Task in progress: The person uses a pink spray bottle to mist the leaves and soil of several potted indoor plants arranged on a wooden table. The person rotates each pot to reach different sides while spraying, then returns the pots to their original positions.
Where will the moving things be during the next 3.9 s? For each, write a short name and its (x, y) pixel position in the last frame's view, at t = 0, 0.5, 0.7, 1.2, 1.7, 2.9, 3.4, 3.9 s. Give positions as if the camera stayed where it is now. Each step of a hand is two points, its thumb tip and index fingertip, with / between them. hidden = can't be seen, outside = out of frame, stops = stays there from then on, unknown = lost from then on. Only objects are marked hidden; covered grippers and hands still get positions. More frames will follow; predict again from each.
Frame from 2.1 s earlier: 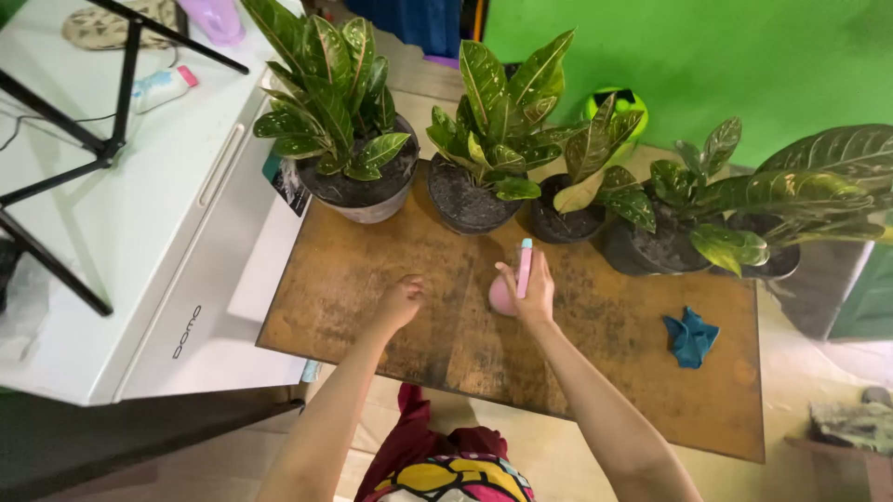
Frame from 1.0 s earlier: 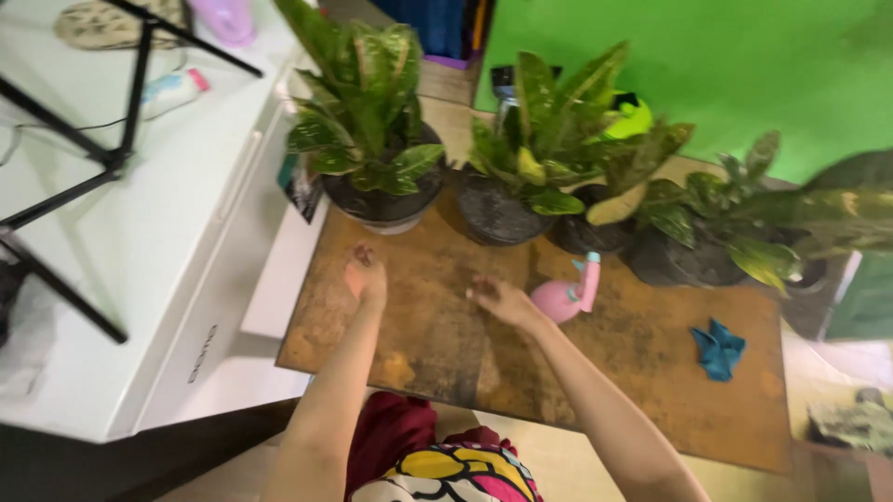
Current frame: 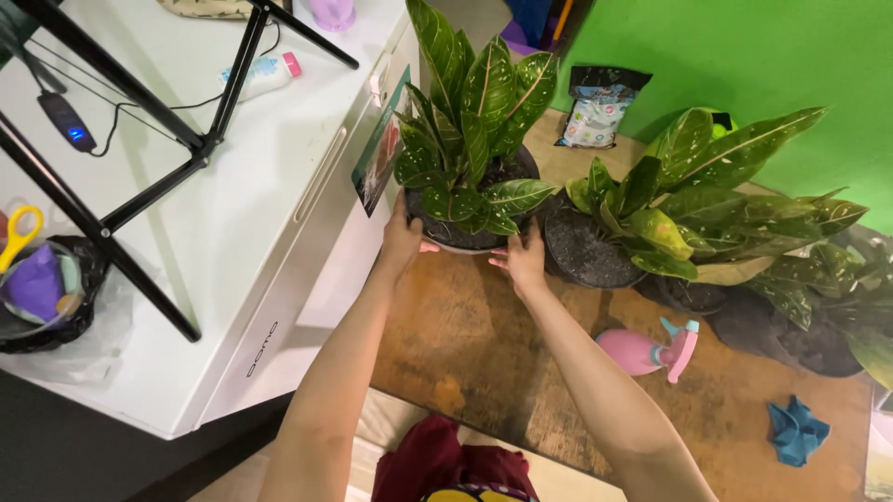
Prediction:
speckled leafy plant in grey pot: (470, 181) (473, 224) (473, 243) (477, 262) (477, 278) (480, 284) (469, 273) (475, 260)
left hand: (417, 222)/(403, 189) (419, 259)/(406, 236) (423, 280)/(405, 255) (439, 306)/(426, 287) (448, 329)/(441, 327) (439, 317)/(435, 326) (454, 317)/(434, 326) (564, 360)/(575, 346)
right hand: (513, 233)/(535, 217) (519, 268)/(541, 250) (522, 288)/(542, 267) (523, 308)/(548, 292) (485, 342)/(495, 341) (491, 353)/(498, 347) (559, 367)/(562, 369) (631, 378)/(650, 376)

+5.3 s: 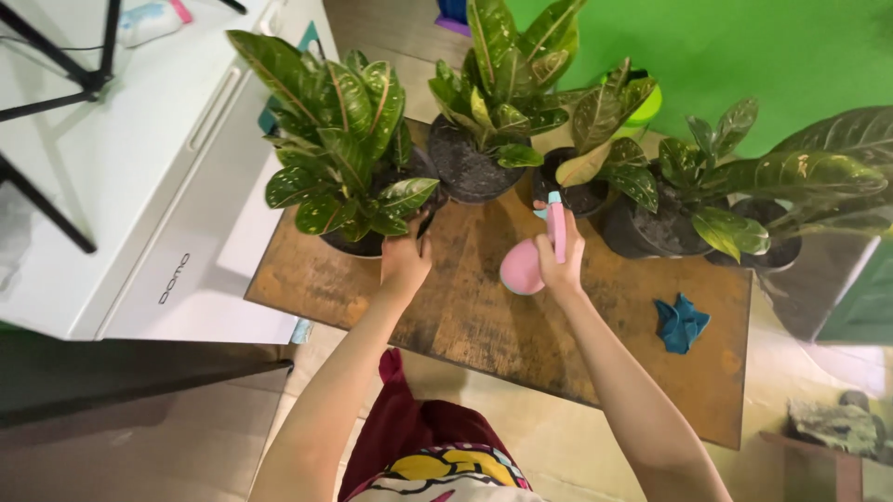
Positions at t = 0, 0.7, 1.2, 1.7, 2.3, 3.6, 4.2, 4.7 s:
pink spray bottle: (530, 261) (449, 330) (402, 339) (365, 353) (369, 351) (386, 336) (386, 340) (387, 353)
left hand: (429, 235)/(429, 212) (336, 257)/(309, 242) (314, 261)/(312, 229) (299, 263)/(310, 234) (309, 265)/(316, 230) (310, 261)/(325, 232) (308, 266)/(319, 234) (304, 269)/(317, 237)
right hand: (540, 239)/(543, 210) (432, 284)/(424, 281) (387, 290)/(381, 279) (362, 294)/(364, 296) (365, 293)/(363, 293) (376, 281)/(374, 282) (373, 283)/(369, 289) (365, 299)/(364, 310)

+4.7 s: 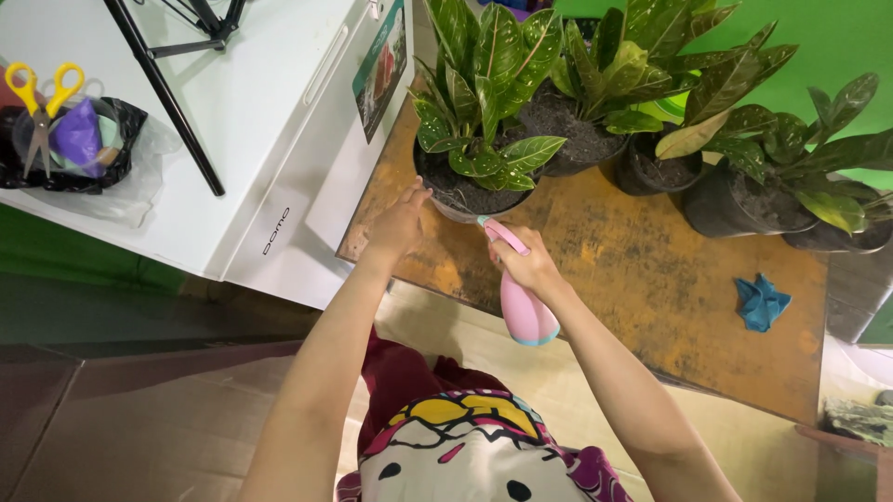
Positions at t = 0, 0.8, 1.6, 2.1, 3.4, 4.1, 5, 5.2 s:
pink spray bottle: (525, 297) (528, 300) (518, 292) (516, 299) (536, 304) (546, 302) stops
right hand: (491, 249)/(488, 260) (497, 253)/(494, 262) (496, 243)/(496, 244) (489, 254)/(488, 256) (504, 253)/(497, 260) (513, 252)/(508, 261) (519, 255)/(512, 258) (523, 248)/(516, 248)

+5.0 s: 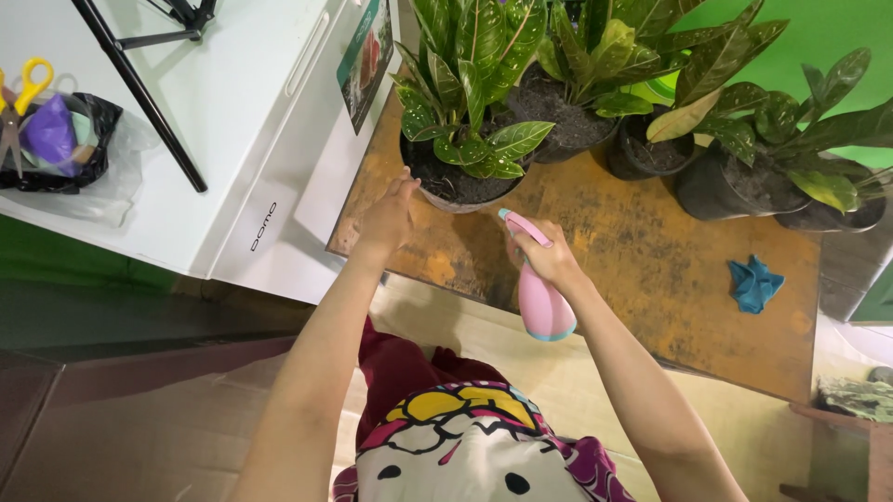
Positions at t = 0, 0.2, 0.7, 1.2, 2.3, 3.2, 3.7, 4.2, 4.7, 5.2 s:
left hand: (402, 214)/(415, 184) (402, 214)/(417, 184) (404, 213)/(416, 184) (403, 211)/(416, 182) (403, 210)/(415, 181) (505, 185)/(518, 154) (465, 178)/(498, 137) (459, 172)/(489, 128) (460, 171)/(483, 124) (459, 172)/(481, 126)
right hand: (515, 243)/(509, 247) (519, 236)/(512, 236) (521, 243)/(515, 250) (524, 244)/(517, 255) (518, 235)/(509, 237) (539, 242)/(530, 239) (532, 239)/(523, 238) (524, 236)/(518, 237) (525, 229)/(517, 234) (523, 242)/(516, 249)

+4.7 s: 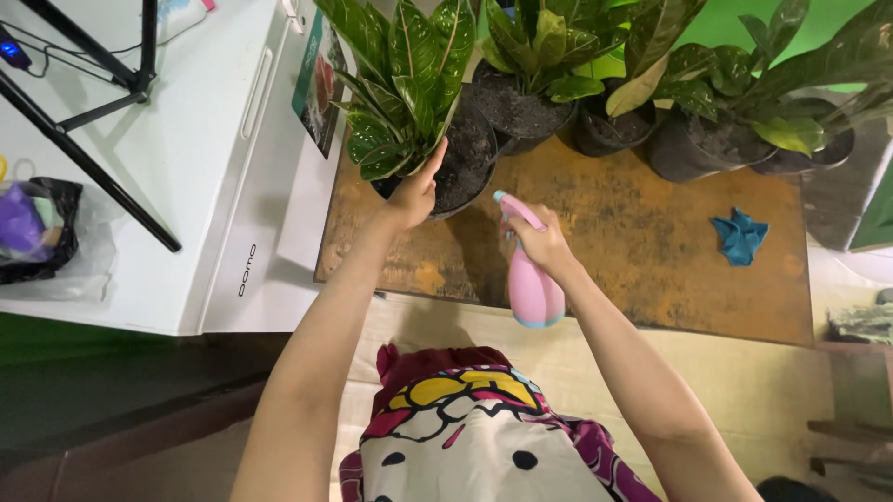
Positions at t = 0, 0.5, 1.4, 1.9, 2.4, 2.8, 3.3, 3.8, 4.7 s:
pink spray bottle: (533, 279) (541, 288) (553, 292) (554, 285) (551, 276) (542, 277) (526, 277) (526, 284) (561, 283)
speckled leafy plant in grey pot: (423, 144) (423, 144) (423, 144) (423, 144) (425, 135) (423, 141) (428, 155) (434, 149) (436, 165)
left hand: (431, 177)/(445, 127) (431, 179)/(443, 129) (434, 181)/(451, 132) (406, 204)/(403, 205) (370, 166)/(369, 168) (376, 186)/(383, 193) (419, 215)/(403, 234) (381, 188)/(359, 178) (382, 191)/(371, 192)
right hand: (508, 223)/(501, 229) (508, 236)/(503, 244) (514, 233)/(511, 244) (511, 233)/(508, 239) (528, 224)/(522, 228) (523, 223)/(516, 225) (513, 220)/(511, 217) (515, 226)/(513, 233) (526, 215)/(531, 232)

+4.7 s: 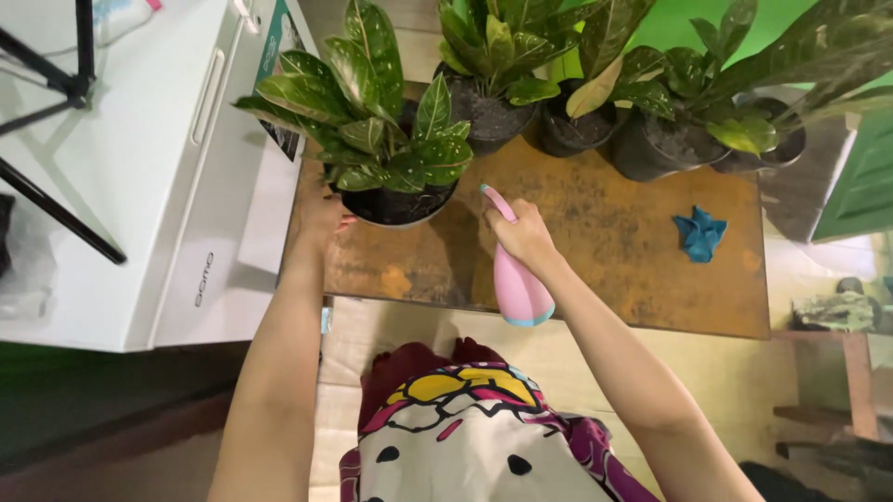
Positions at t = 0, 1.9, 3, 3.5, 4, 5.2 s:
pink spray bottle: (519, 276) (542, 270) (511, 273) (512, 270) (509, 259) (516, 248)
left hand: (338, 190)/(328, 191) (478, 179)/(467, 150) (425, 176)/(415, 126) (423, 174)/(411, 125) (424, 175)/(411, 121) (417, 174)/(405, 128)
right hand: (481, 209)/(488, 227) (506, 211)/(508, 217) (474, 213)/(481, 219) (477, 210)/(481, 213) (477, 207)/(479, 208) (484, 199)/(479, 201)

